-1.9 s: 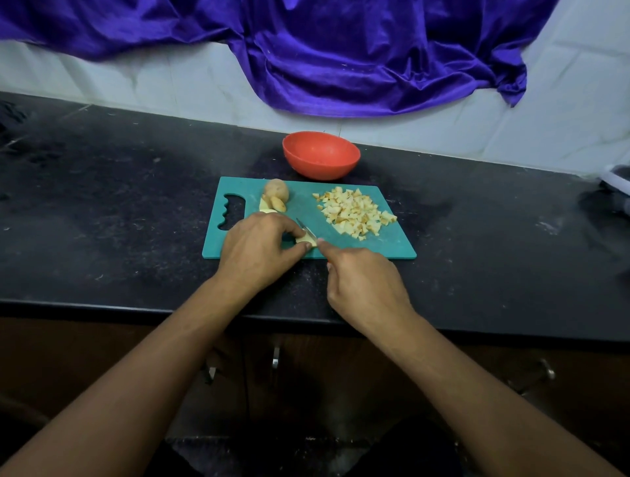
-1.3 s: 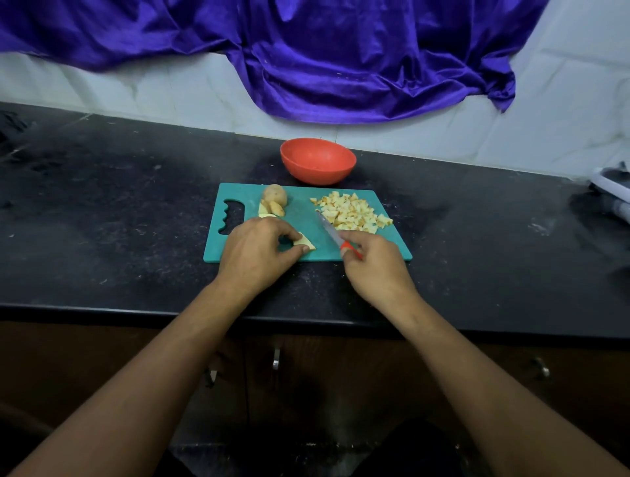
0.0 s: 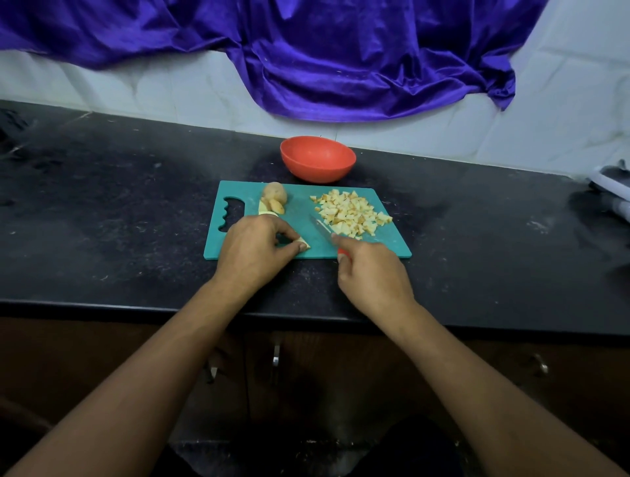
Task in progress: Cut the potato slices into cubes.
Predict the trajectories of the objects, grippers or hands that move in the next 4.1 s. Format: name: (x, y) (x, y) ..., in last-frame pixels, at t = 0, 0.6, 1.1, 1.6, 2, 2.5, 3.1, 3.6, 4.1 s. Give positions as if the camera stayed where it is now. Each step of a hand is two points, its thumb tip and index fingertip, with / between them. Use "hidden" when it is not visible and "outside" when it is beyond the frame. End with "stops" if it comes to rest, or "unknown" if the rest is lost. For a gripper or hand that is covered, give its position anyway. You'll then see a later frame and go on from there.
knife with orange handle: (333, 236) (314, 252) (300, 238) (327, 235) (312, 238) (337, 231) (341, 229) (349, 224) (343, 228)
left hand: (305, 241)/(298, 233) (304, 241)/(297, 234) (298, 241)/(298, 236) (293, 234)/(295, 228) (270, 235)/(282, 227) (319, 269)/(311, 259) (323, 232)/(316, 234) (308, 206)/(314, 198) (273, 224)/(264, 215)
right hand: (341, 249)/(333, 226) (321, 257)/(311, 230) (313, 258)/(304, 227) (337, 247)/(326, 225) (333, 253)/(319, 230) (347, 244)/(338, 219) (351, 241)/(343, 216) (357, 238)/(351, 214) (352, 240)/(345, 217)

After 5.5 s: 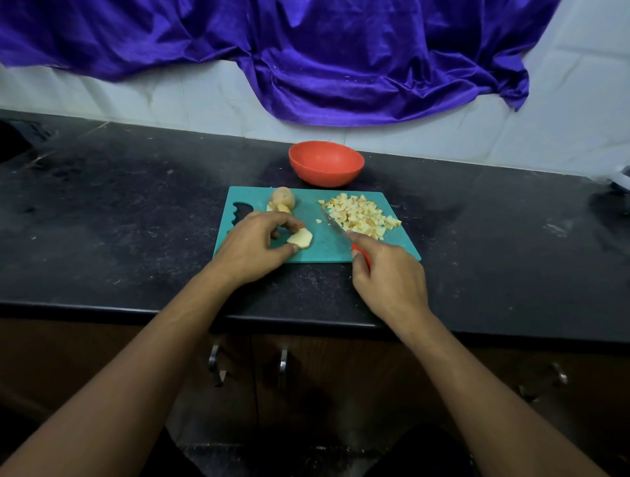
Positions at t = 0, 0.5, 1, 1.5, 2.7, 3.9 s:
knife with orange handle: (345, 234) (343, 234) (344, 234) (358, 228) (352, 230) (310, 232)
left hand: (297, 246)/(303, 225) (274, 229)/(274, 218) (288, 217)/(281, 220) (333, 231)/(334, 227) (304, 240)/(300, 223) (301, 240)/(297, 228)
right hand: (357, 247)/(350, 225) (357, 246)/(351, 224) (356, 246)/(350, 223) (367, 239)/(363, 219) (361, 242)/(360, 220) (324, 264)/(322, 222)

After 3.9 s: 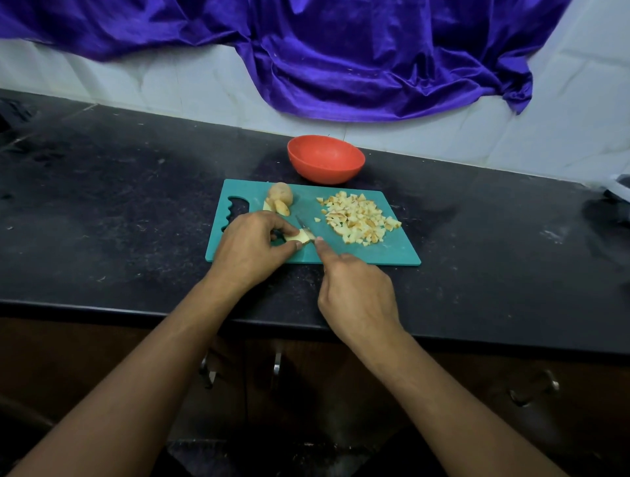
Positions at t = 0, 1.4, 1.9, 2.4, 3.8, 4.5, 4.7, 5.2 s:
knife with orange handle: (309, 232) (303, 235) (307, 239) (302, 240) (297, 243) (339, 232) (339, 233) (335, 236)
left hand: (299, 239)/(296, 227) (298, 241)/(293, 231) (295, 241)/(293, 232) (295, 241)/(291, 235) (292, 241)/(288, 237) (280, 250)/(313, 230) (286, 245)/(321, 238) (299, 248)/(298, 225)
right hand: (323, 265)/(322, 222) (322, 264)/(315, 227) (324, 265)/(315, 229) (320, 265)/(309, 229) (318, 268)/(304, 235) (345, 246)/(342, 221) stops

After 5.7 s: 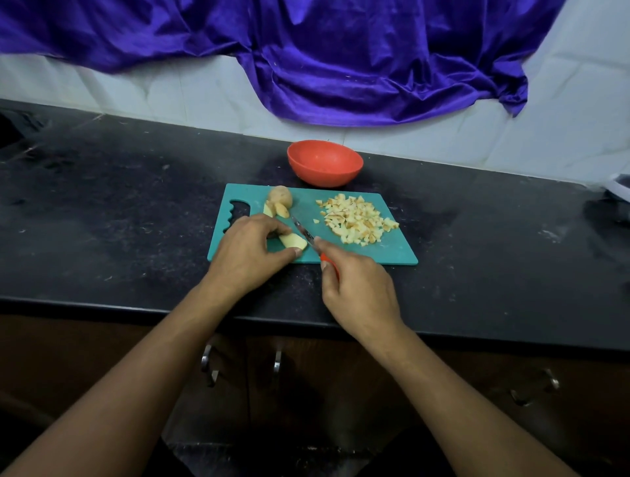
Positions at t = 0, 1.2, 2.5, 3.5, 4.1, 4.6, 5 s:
knife with orange handle: (313, 243) (330, 238) (299, 245) (317, 242) (295, 243) stops
left hand: (300, 247)/(289, 226) (299, 246)/(287, 230) (297, 247)/(287, 234) (293, 248)/(285, 232) (293, 248)/(289, 238) stops
right hand: (322, 256)/(315, 228) (340, 244)/(330, 224) (315, 270)/(303, 234) (325, 245)/(313, 226) (300, 253)/(293, 235) (305, 263)/(293, 230) (305, 266)/(294, 231)

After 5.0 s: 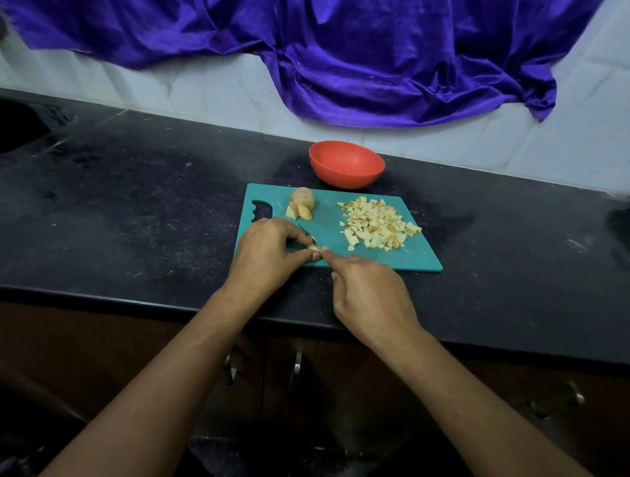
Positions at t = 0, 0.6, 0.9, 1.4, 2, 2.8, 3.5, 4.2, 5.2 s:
knife with orange handle: (316, 244) (330, 256) (346, 251) (344, 250) (346, 244) (364, 233) (358, 240) (341, 235) (338, 240)
broad pale potato slice: (314, 248) (314, 248) (320, 237) (320, 235) (320, 231) (322, 227) (323, 224) (333, 235) (328, 233)
left hand: (319, 253)/(311, 242) (315, 248)/(309, 237) (316, 249)/(310, 239) (326, 241)/(310, 227) (317, 235)/(311, 225) (325, 220)/(324, 221) (316, 217)/(322, 214) (321, 233)/(325, 231) (321, 233)/(324, 231)
right hand: (330, 269)/(320, 233) (346, 278)/(332, 247) (355, 258)/(345, 236) (353, 260)/(347, 235) (356, 256)/(345, 236) (371, 245)/(367, 223) (368, 251)/(360, 228) (358, 258)/(349, 229) (354, 261)/(342, 234)

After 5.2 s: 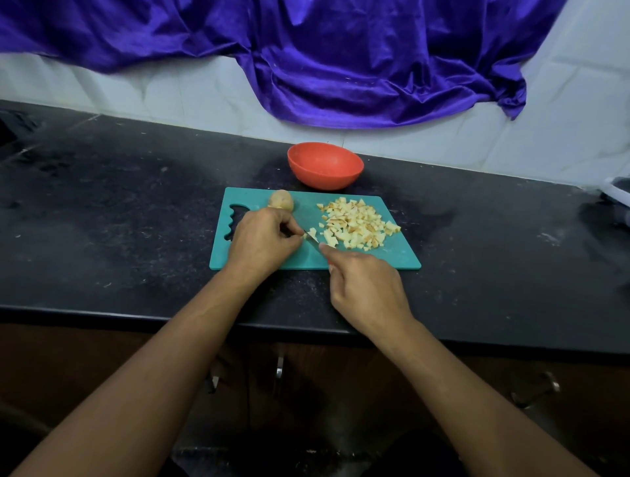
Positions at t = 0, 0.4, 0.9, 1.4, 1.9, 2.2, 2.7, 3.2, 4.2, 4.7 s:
knife with orange handle: (316, 242) (314, 244) (334, 244) (337, 243) (341, 241) (350, 238) (327, 239) stops
potato wedge with skin: (283, 215) (283, 215) (283, 215) (283, 215) (283, 215) (283, 215) (283, 215) (286, 219) (292, 237) (293, 240)
small pale potato wedge: (269, 212) (269, 212) (269, 212) (269, 212) (269, 212) (269, 212) (271, 214) (272, 217) (272, 230) (272, 237)
left hand: (300, 236)/(303, 233) (299, 236)/(301, 235) (289, 222)/(297, 211) (295, 239)/(296, 238) (316, 232)/(314, 230) (324, 222)/(329, 222) (277, 207)/(280, 200) (280, 218)/(279, 206) (292, 219)/(288, 225) (296, 240)/(290, 233)
right hand: (333, 262)/(321, 235) (332, 263)/(319, 236) (341, 255)/(335, 227) (345, 254)/(339, 228) (347, 252)/(343, 227) (355, 248)/(353, 225) (337, 249)/(331, 224) (332, 247)/(328, 221) (332, 249)/(329, 223) (331, 253)/(325, 228)

